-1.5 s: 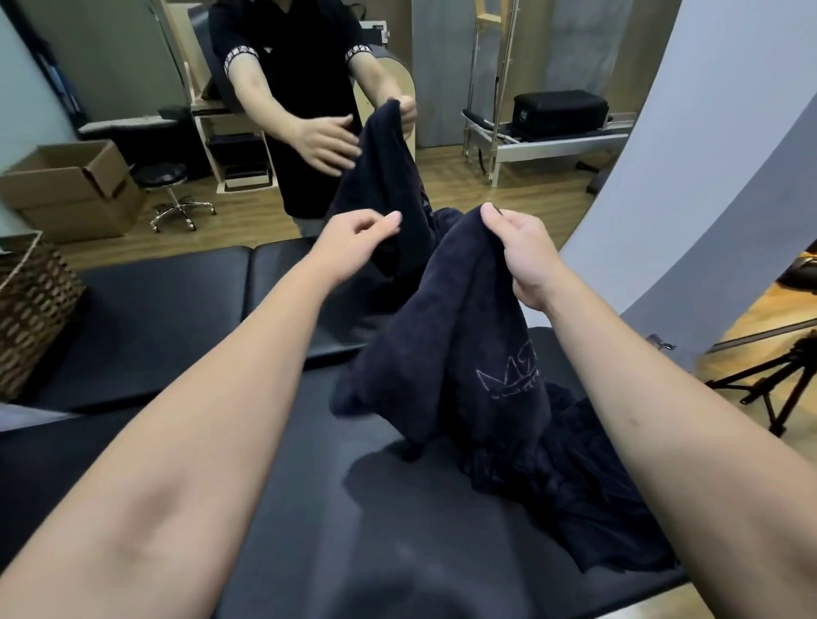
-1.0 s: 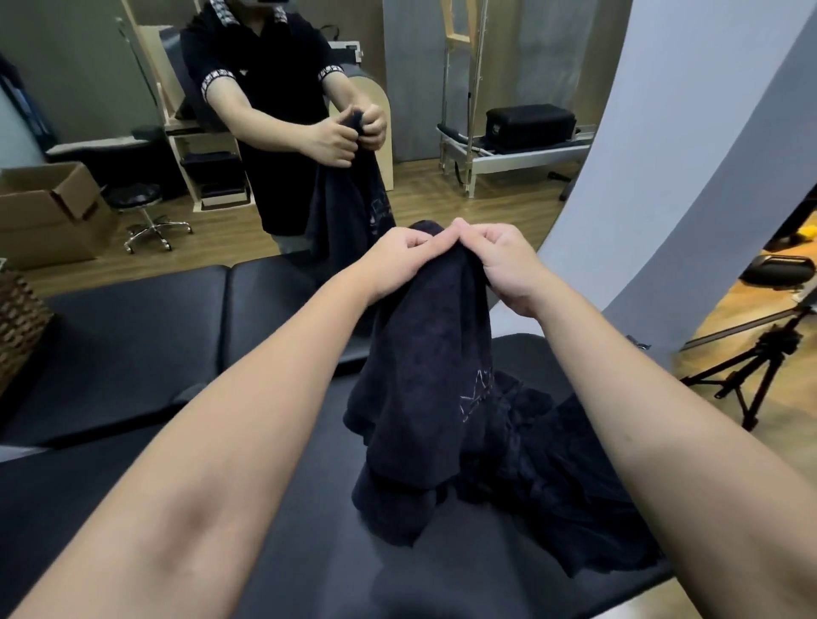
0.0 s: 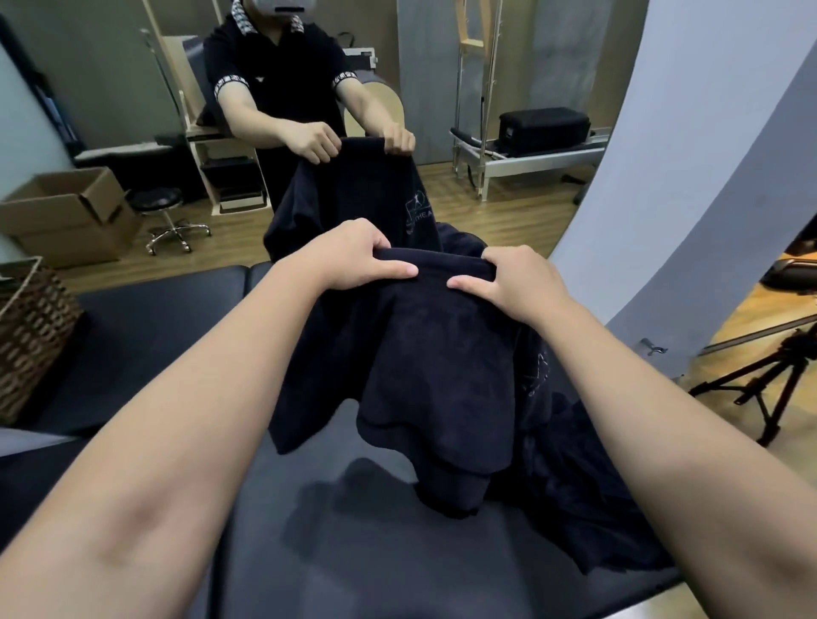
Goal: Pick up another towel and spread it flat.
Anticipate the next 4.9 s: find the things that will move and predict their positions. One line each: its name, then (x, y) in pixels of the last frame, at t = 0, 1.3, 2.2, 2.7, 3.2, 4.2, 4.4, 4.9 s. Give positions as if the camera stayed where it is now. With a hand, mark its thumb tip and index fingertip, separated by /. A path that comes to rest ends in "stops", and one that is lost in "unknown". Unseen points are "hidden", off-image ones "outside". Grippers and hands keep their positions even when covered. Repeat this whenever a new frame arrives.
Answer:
dark navy towel with white logo: (415, 364) (357, 345) (337, 337) (352, 397) outside (333, 473) (331, 470) (337, 477)
left hand: (416, 267)/(380, 277) (283, 133)/(234, 173) (200, 145)/(175, 184) (140, 149)/(110, 221) outside (268, 372)/(252, 375) (292, 430)/(281, 428) (331, 508)/(313, 475)
right hand: (448, 278)/(487, 282) (456, 307)/(488, 323) (485, 258)/(515, 298) (559, 287)/(599, 340) (627, 436)/(705, 503) (421, 389)/(431, 390) (412, 438)/(428, 426) (425, 488)/(434, 468)

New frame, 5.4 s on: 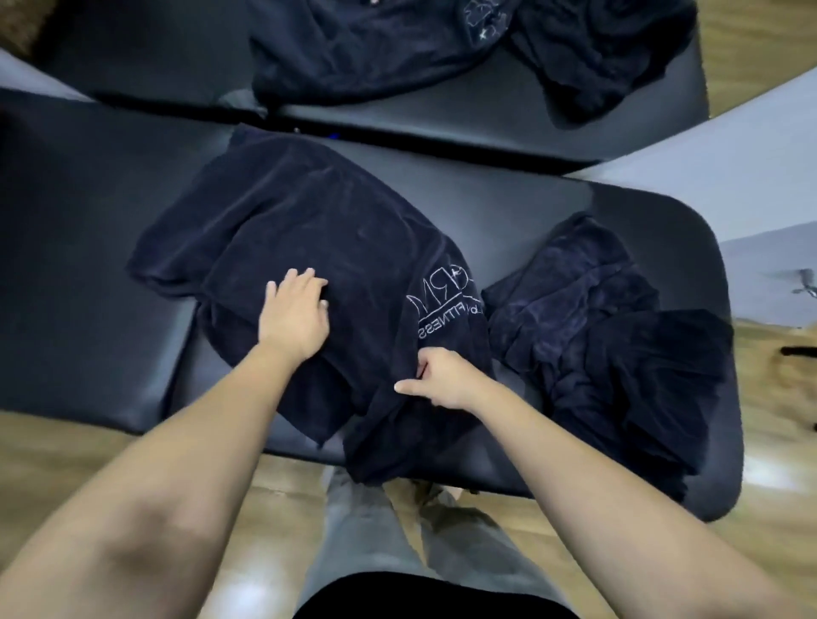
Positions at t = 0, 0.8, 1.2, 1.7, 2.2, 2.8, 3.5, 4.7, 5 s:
dark navy towel with white logo: (334, 281) (355, 313) (385, 338) (394, 347) (380, 344) (386, 345) (348, 320) (393, 371) (445, 403)
left hand: (327, 310)/(324, 288) (401, 432)/(386, 465) (450, 471)/(445, 492) (454, 472)/(465, 463) (426, 464)/(443, 466) (424, 438)/(458, 418) (326, 455)/(298, 472) (288, 480)/(302, 481) (174, 562)/(191, 550)
right hand: (401, 390)/(422, 376) (489, 400)/(488, 389) (544, 399)/(536, 392) (500, 511)/(466, 447) (480, 409)/(471, 408) (476, 463)/(465, 423) (468, 386)/(459, 374) (523, 317)/(562, 354) (640, 223)/(656, 282)

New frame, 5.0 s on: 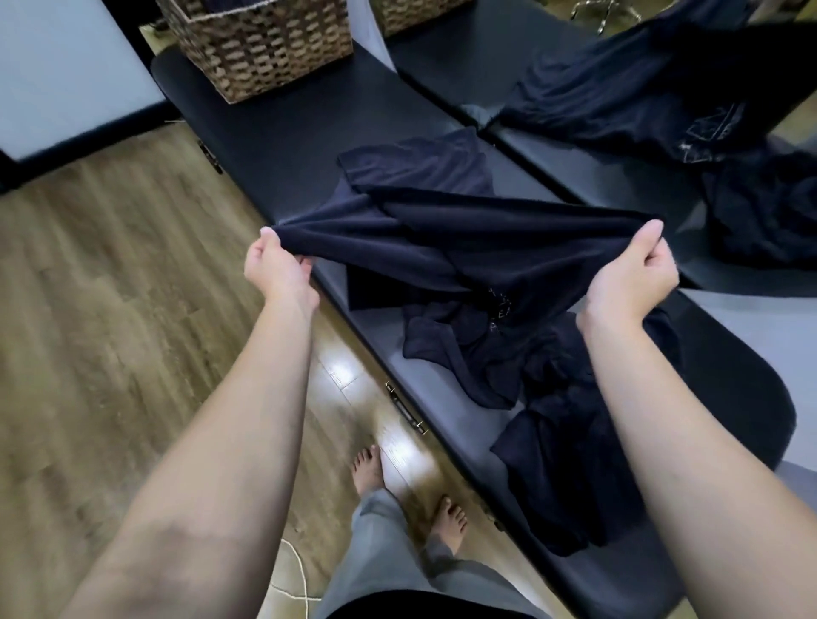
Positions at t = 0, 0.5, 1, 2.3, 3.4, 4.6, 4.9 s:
dark navy towel with white logo: (453, 255) (452, 262) (436, 230) (496, 213) (459, 259) (427, 303) (427, 303)
left hand: (274, 234)/(284, 234) (406, 247)/(411, 259) (434, 215)/(453, 225) outside (504, 0)/outside (343, 275)/(341, 278) (375, 254)/(372, 254)
right hand: (648, 228)/(635, 269) (520, 223)/(532, 262) (428, 254)/(443, 209) outside outside (530, 237)/(536, 234) (438, 254)/(445, 246)

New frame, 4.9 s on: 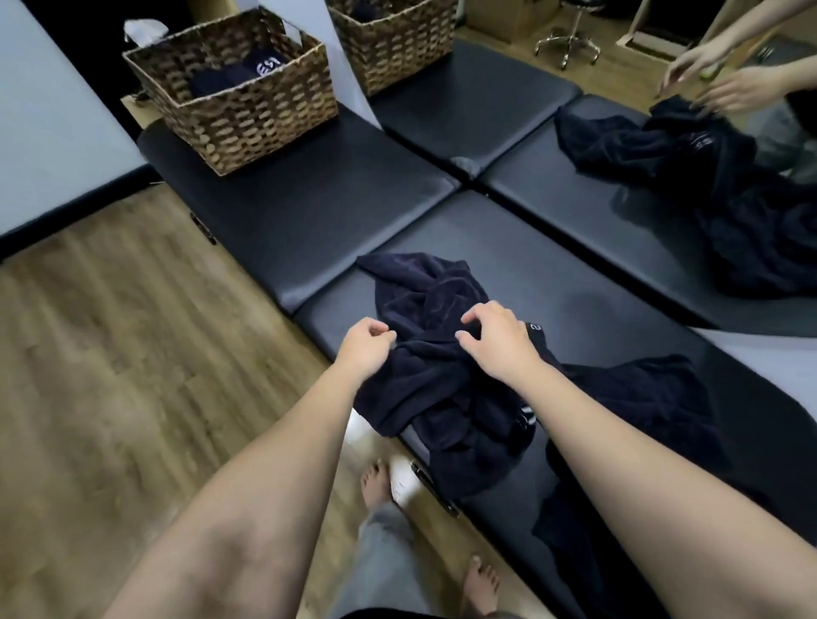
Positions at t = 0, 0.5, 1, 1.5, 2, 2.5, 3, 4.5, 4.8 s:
dark navy towel with white logo: (437, 370) (430, 367) (452, 258) (445, 270) (463, 185) (465, 226) (483, 213) (590, 102) (623, 92)
left hand: (390, 332)/(386, 331) (409, 292)/(392, 300) (363, 159)/(368, 168) (377, 127)/(369, 147) outside/(375, 12) (558, 106)/(528, 119) (550, 85)/(509, 86) outside outside
right hand: (458, 332)/(463, 321) (437, 331)/(455, 299) (553, 246)/(556, 242) (567, 214)/(565, 227) (672, 113)/(668, 112) (560, 96)/(556, 107) (638, 104)/(639, 139) unknown

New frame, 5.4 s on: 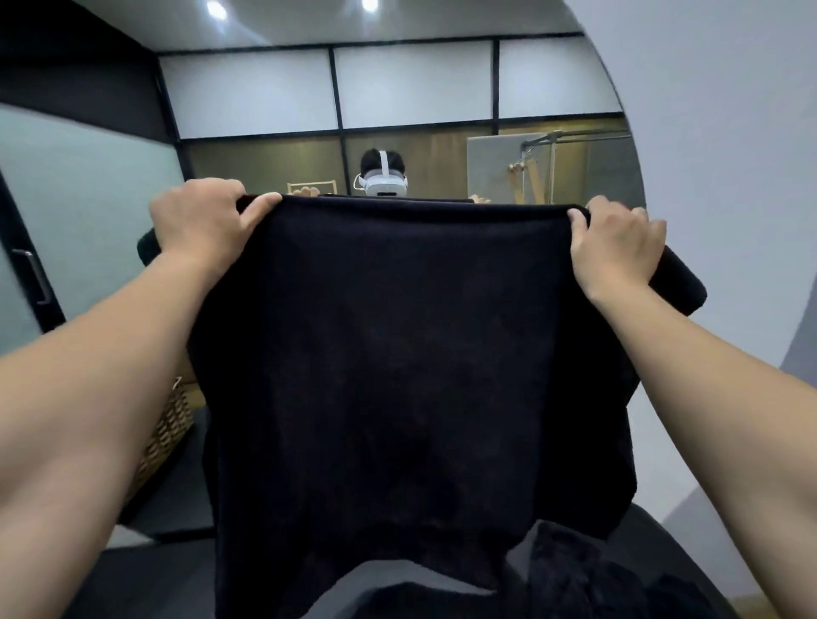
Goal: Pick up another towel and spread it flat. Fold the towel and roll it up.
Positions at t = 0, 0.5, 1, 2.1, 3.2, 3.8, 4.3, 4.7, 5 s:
dark navy towel with white logo: (415, 389) (378, 376) (330, 473) hidden outside outside outside outside outside
left hand: (277, 188)/(235, 214) (222, 150)/(165, 193) (138, 161)/(98, 224) outside (279, 504)/(265, 501) (341, 580)/(331, 555) (348, 554)/(333, 532) (362, 603)/(351, 580) outside
right hand: (583, 205)/(599, 217) (573, 168)/(601, 188) (579, 208)/(623, 240) (672, 292)/(716, 345) (434, 504)/(446, 496) (415, 577)/(426, 547) (415, 556)/(429, 528) (435, 598)/(449, 569) outside

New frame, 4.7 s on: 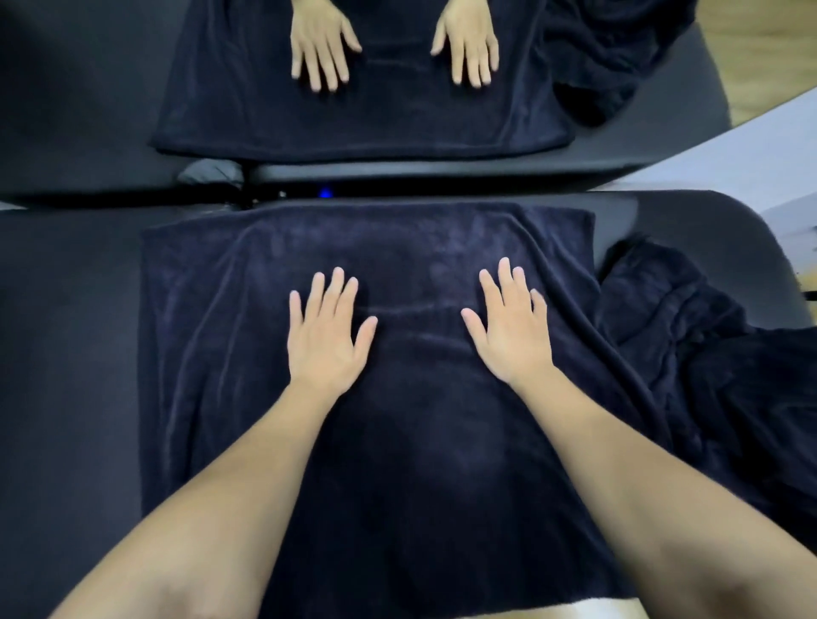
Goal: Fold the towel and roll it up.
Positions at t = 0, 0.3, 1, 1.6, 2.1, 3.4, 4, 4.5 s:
dark navy towel with white logo: (396, 396) (396, 396) (396, 396) (395, 438) (365, 442) (304, 460) (325, 421) (289, 438)
left hand: (370, 322)/(349, 288) (412, 473)/(391, 431) outside outside outside outside outside outside
right hand: (471, 318)/(491, 283) (466, 469)/(479, 423) outside/(254, 599) outside/(143, 613) outside outside (47, 543)/(54, 505) (29, 479)/(36, 448)

